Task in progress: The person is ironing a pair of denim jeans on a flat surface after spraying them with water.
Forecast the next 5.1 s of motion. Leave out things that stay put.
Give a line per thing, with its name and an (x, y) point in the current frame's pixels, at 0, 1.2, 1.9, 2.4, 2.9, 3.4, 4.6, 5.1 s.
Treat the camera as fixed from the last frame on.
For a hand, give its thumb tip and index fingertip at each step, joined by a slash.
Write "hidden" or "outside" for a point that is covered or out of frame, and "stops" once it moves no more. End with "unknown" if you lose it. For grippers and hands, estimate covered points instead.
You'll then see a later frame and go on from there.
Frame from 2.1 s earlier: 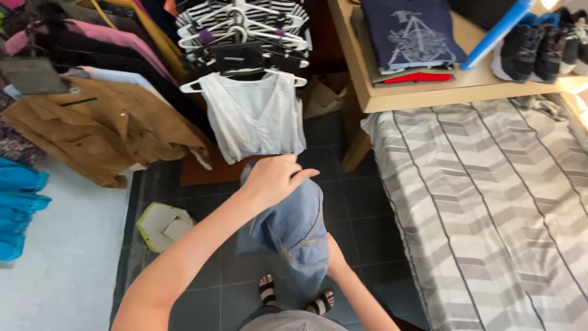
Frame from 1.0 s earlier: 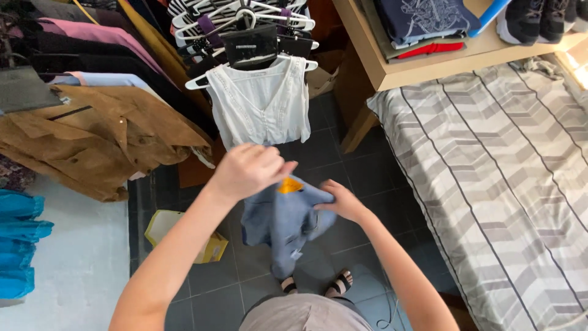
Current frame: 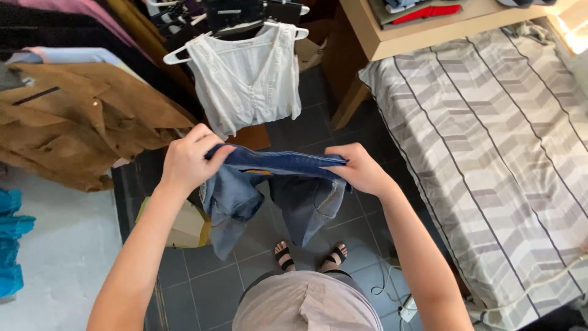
blue denim jacket: (274, 184) (324, 156) (366, 191) (374, 183) (341, 174) (320, 162) (306, 143) (346, 129)
left hand: (234, 145)/(220, 149) (285, 124)/(277, 117) (355, 210)/(337, 184) (402, 154)/(412, 130) (397, 139)/(391, 130) (338, 117)/(324, 109) (233, 45)/(239, 27) (284, 13)/outside
right hand: (319, 167)/(325, 174) (370, 124)/(371, 118) (362, 140)/(371, 151) (404, 193)/(423, 149) (357, 217)/(365, 188) (391, 219)/(389, 205) (431, 245)/(431, 237) (436, 225)/(436, 214)

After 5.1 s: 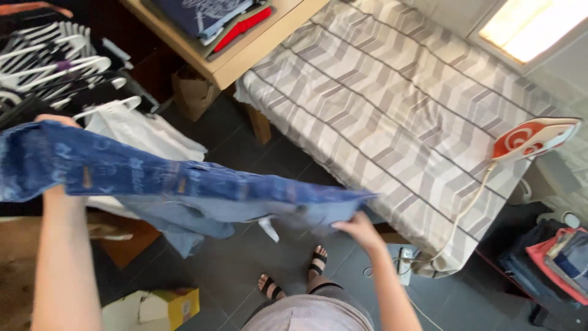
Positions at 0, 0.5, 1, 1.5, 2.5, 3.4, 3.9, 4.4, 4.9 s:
blue denim jacket: (184, 193) (264, 161) (377, 54) (400, 60) (381, 92) (380, 94) (378, 94) (374, 100) (380, 94)
right hand: (331, 225)/(330, 212) (420, 176)/(419, 175) (585, 140)/outside (539, 112)/(537, 114) (446, 142)/(445, 156) (439, 131)/(438, 136) (435, 132)/(435, 137) stops

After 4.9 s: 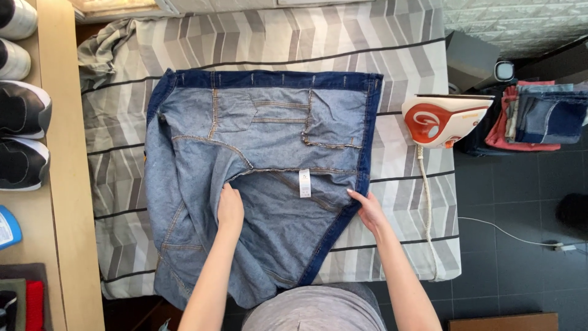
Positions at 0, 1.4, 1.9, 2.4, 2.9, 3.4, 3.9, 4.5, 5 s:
blue denim jacket: (255, 181) (256, 177) (257, 176) (259, 178) (261, 179) (270, 178) (255, 176) stops
left hand: (231, 189)/(231, 194) (270, 174)/(275, 167) (265, 172)/(266, 166) (264, 175)/(258, 173) (267, 191)/(266, 182) (172, 152)/(160, 156) (125, 145)/(124, 144) (182, 146)/(172, 142) (250, 121)/(241, 97)
right hand: (345, 188)/(349, 183) (348, 185)/(349, 184) (350, 186)/(349, 183) (354, 183)/(355, 179) (352, 184)/(366, 181) (287, 169)/(288, 151) (268, 172)/(256, 162) (315, 146)/(323, 124) (300, 119)/(302, 95)

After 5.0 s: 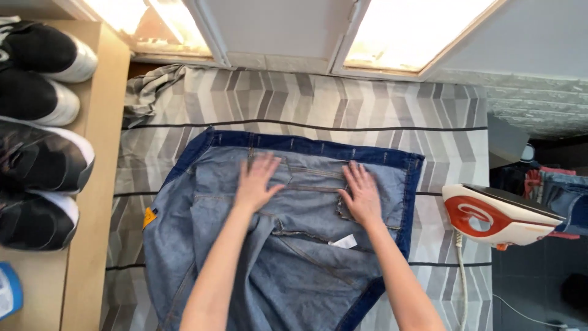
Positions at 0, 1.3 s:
left hand: (285, 186)/(279, 159) (303, 252)/(299, 232)
right hand: (337, 189)/(343, 166) (349, 264)/(351, 240)

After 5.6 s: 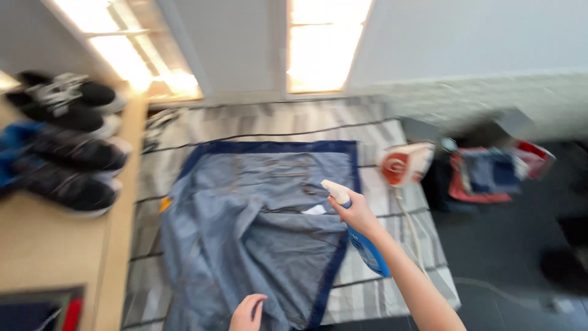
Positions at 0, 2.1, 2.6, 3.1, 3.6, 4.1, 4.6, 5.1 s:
blue spray bottle: (360, 237) outside outside hidden hidden hidden hidden hidden
red and white iron: (406, 165) (406, 165) (406, 165) (406, 165) (406, 157) (373, 158) (352, 154) (344, 151)
right hand: (329, 199)/(329, 191) outside (210, 207)/(212, 207) (402, 195)/(415, 197) (400, 175)/(406, 173) (362, 162)/(373, 168) (343, 165)/(353, 161) (337, 167)/(344, 160)

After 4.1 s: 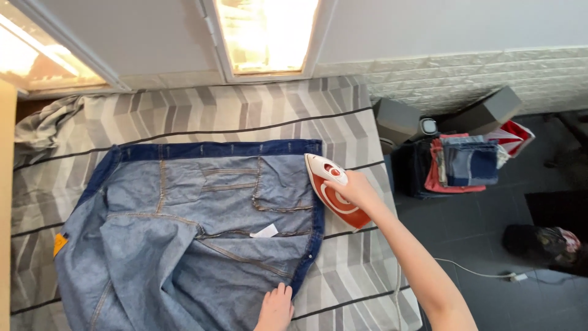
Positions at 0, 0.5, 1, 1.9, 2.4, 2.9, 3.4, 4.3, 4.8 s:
red and white iron: (336, 191) (313, 173) (303, 170) (303, 175) (301, 181) (290, 175) (292, 178) (297, 188) (293, 190)
left hand: (290, 304)/(288, 300) (265, 197)/(253, 195) (261, 198)/(256, 198) (264, 187)/(257, 193) (259, 189)/(256, 193) (257, 190)/(254, 195) (255, 193)/(253, 196) (257, 238)/(251, 221) (255, 243)/(250, 225)
right hand: (325, 183)/(339, 190) (303, 179)/(317, 170) (296, 181)/(306, 169) (297, 179)/(307, 170) (290, 189)/(303, 180) (277, 178)/(292, 171) (282, 187)/(295, 176) (298, 204)/(300, 189) (288, 201)/(294, 190)

